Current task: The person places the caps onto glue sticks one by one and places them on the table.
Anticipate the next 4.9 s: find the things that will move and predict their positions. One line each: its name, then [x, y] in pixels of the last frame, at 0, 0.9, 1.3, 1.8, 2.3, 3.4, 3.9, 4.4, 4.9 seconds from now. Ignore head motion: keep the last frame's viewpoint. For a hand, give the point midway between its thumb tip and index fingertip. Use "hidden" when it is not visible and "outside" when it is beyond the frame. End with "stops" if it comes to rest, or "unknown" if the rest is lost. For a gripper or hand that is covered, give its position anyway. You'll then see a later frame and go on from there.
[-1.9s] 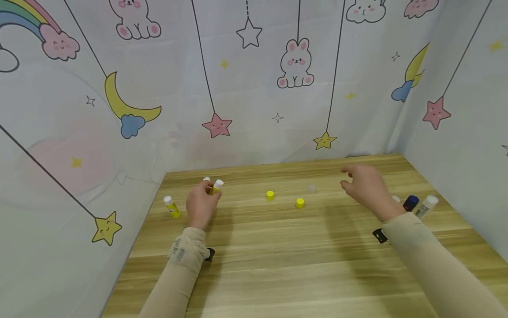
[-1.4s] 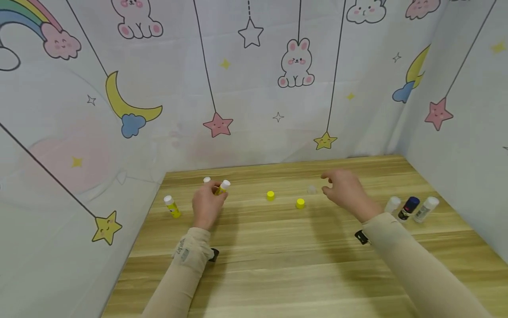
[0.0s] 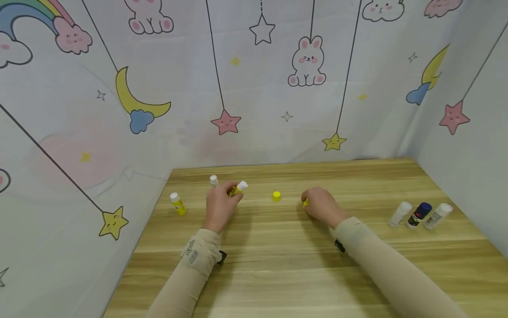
yellow glue stick: [237, 190] [247, 193] [261, 197] [269, 199] stops
yellow cap: [305, 202] [301, 193] [292, 191] [287, 192] [284, 193] [280, 196] stops
left hand: [238, 188] [248, 192] [260, 197] [267, 200] [268, 201] stops
right hand: [299, 203] [293, 193] [284, 191] [280, 192] [278, 194] [274, 196] stops

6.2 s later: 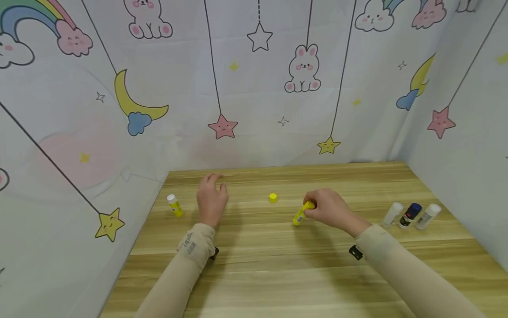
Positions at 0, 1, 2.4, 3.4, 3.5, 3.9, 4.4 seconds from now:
yellow glue stick: [301, 216] [328, 218] [369, 219] [374, 219] stops
yellow cap: [308, 206] [334, 207] [374, 208] hidden hidden hidden hidden
white glue stick: [213, 186] [213, 186] [212, 186] [219, 182] [220, 181] [223, 178] [227, 179]
left hand: [221, 178] [211, 176] [212, 186] [219, 182] [220, 181] [223, 179] [227, 179]
right hand: [300, 209] [325, 209] [362, 209] [367, 198] [361, 193] [332, 185] [320, 182]

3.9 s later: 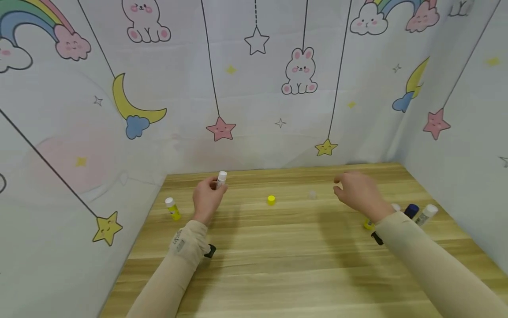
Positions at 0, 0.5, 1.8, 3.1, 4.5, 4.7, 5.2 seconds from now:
white glue stick: [221, 180] [224, 180] [231, 184] [234, 186] [246, 190] [248, 191] [254, 194]
clear cap: [312, 194] [312, 194] [311, 195] [313, 189] [304, 188] [301, 189] [294, 189]
left hand: [221, 181] [225, 181] [232, 184] [234, 186] [245, 191] [248, 192] [254, 196]
right hand: [329, 186] [317, 184] [306, 194] [304, 190] [296, 189] [293, 190] [286, 191]

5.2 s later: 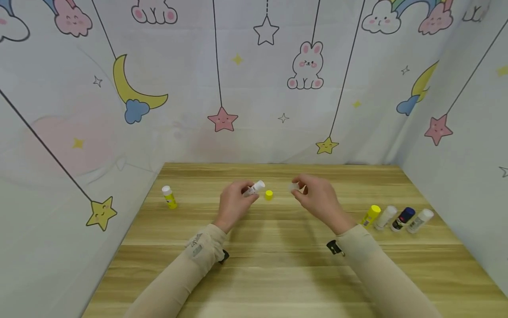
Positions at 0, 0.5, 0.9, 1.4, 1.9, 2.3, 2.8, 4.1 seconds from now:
white glue stick: [254, 189] [259, 192] [263, 194] [263, 196] [263, 196] [263, 197] [263, 199] [270, 205]
clear cap: [294, 186] [284, 187] [280, 188] [277, 190] [275, 191] [274, 194] [273, 195] [278, 199]
left hand: [253, 190] [258, 193] [261, 197] [262, 198] [261, 198] [262, 199] [262, 201] [258, 203]
right hand: [287, 188] [277, 189] [273, 189] [271, 191] [269, 192] [268, 194] [266, 196] [269, 201]

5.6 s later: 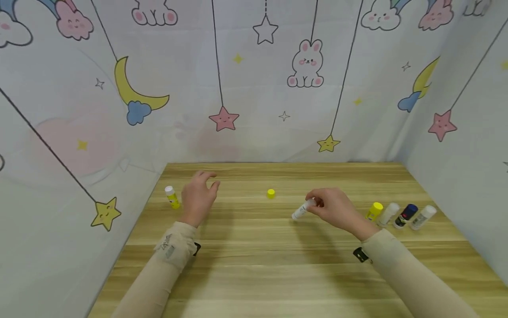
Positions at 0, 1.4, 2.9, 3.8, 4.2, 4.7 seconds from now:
white glue stick: [302, 210] [335, 213] [357, 216] stops
clear cap: [310, 203] [343, 206] [361, 207] hidden hidden [362, 208]
yellow glue stick: [172, 197] [172, 197] [183, 193] [194, 183] [200, 182] [201, 181]
left hand: [215, 178] [177, 181] [180, 190] [193, 181] [198, 182] [202, 181]
right hand: [300, 204] [332, 207] [349, 208] [340, 194] [314, 192] [286, 190]

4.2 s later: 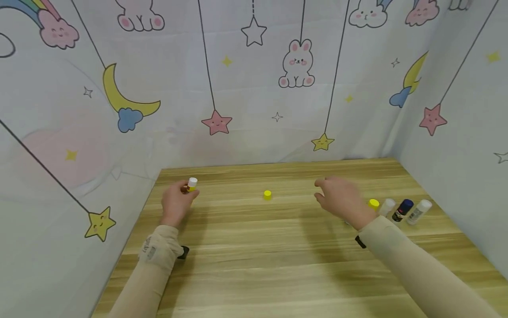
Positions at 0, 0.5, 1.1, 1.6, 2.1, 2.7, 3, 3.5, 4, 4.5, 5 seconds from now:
yellow glue stick: [191, 187] [194, 187] [198, 185] [203, 185] [204, 188] [207, 187] [211, 184] [220, 179] [227, 178] [236, 178] [246, 180]
yellow cap: [268, 194] [268, 194] [268, 194] [267, 196] [267, 196] [274, 193] [280, 190] [287, 184] [291, 183] [287, 181] [280, 179]
left hand: [193, 186] [196, 186] [200, 184] [204, 185] [205, 188] [209, 187] [213, 183] [221, 178] [227, 178] [236, 178] [246, 180]
right hand: [310, 191] [282, 191] [268, 191] [261, 194] [262, 196] [268, 195] [272, 191] [278, 186] [282, 184] [278, 181] [274, 179]

